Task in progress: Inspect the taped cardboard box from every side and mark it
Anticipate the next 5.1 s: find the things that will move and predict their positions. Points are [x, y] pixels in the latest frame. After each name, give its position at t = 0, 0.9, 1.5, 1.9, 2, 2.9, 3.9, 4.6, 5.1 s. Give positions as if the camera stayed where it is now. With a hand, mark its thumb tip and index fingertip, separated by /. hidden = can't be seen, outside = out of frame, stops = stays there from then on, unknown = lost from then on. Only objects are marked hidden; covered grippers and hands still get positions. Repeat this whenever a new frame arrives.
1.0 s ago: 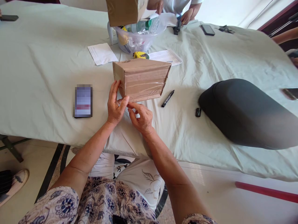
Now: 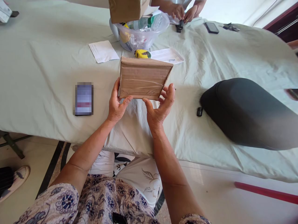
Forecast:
taped cardboard box: [144, 78] [144, 80] [140, 77] [140, 77] [141, 78] [147, 75] [152, 64] [151, 61] [154, 71]
left hand: [130, 98]/[119, 79] [121, 93]/[119, 83] [132, 99]/[113, 78] [132, 98]/[116, 78] unknown
right hand: [142, 100]/[170, 84] [165, 98]/[166, 97] [133, 104]/[135, 106] [132, 106]/[139, 99] [136, 103]/[145, 95] [184, 91]/[174, 89] [144, 99]/[148, 87] [130, 109]/[138, 90] [179, 94]/[179, 82]

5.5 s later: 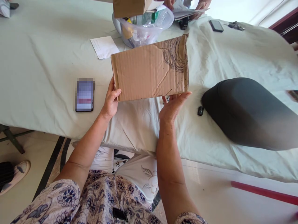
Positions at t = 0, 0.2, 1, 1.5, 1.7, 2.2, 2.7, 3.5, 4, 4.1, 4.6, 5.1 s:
taped cardboard box: [150, 69] [146, 70] [153, 70] [149, 71] [148, 74] [146, 77] [148, 73] [149, 70] [148, 68] [148, 68] [148, 64] [141, 61]
left hand: [119, 88]/[121, 75] [118, 88]/[119, 74] [124, 92]/[117, 78] [126, 92]/[115, 74] [128, 91]/[116, 74] [127, 94]/[114, 75] [127, 95]/[117, 74] [120, 91]/[118, 83] [126, 93]/[116, 81] [129, 94]/[116, 80] [132, 98]/[116, 79] [118, 86]/[108, 71]
right hand: [187, 93]/[175, 83] [181, 91]/[170, 82] [181, 95]/[169, 82] [175, 90]/[165, 88] [160, 91]/[163, 88] [158, 90]/[161, 91] [178, 89]/[164, 88] [166, 90]/[163, 86] [152, 92]/[166, 85] [151, 92]/[166, 85] [152, 93]/[162, 87] [153, 91]/[155, 92]

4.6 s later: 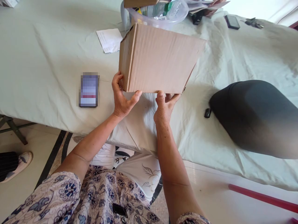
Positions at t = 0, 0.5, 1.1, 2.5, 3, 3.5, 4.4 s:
taped cardboard box: [158, 60] [150, 56] [142, 53] [148, 54] [156, 59] [158, 63] [155, 64]
left hand: [139, 95]/[122, 74] [124, 82]/[114, 66] [135, 85]/[110, 69] [132, 87]/[122, 63] [120, 81]/[121, 68] unknown
right hand: [160, 91]/[170, 85] [161, 89]/[162, 90] [140, 98]/[153, 84] [166, 87]/[165, 93] [154, 96]/[152, 101] [148, 96]/[147, 98] [147, 95]/[147, 103]

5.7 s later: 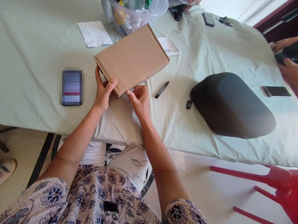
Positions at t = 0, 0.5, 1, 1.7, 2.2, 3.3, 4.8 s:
taped cardboard box: [132, 60] [131, 61] [135, 62] [139, 64] [140, 64] [138, 64] [142, 63]
black marker pen: [162, 90] [162, 90] [162, 90] [162, 90] [162, 90] [166, 82] [132, 98]
left hand: [115, 78]/[99, 64] [122, 78]/[101, 70] unknown

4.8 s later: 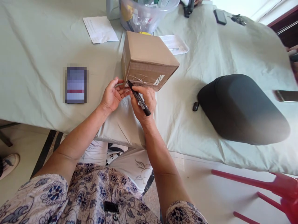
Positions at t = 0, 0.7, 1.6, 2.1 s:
taped cardboard box: [148, 61] [149, 61] [142, 63] [138, 65]
black marker pen: [139, 98] [154, 98] [159, 95] [157, 94]
left hand: [116, 75]/[122, 81] [107, 72]/[122, 81] unknown
right hand: [133, 93]/[132, 89] [149, 93]/[147, 85] [161, 99]/[156, 88] [167, 95]/[169, 83]

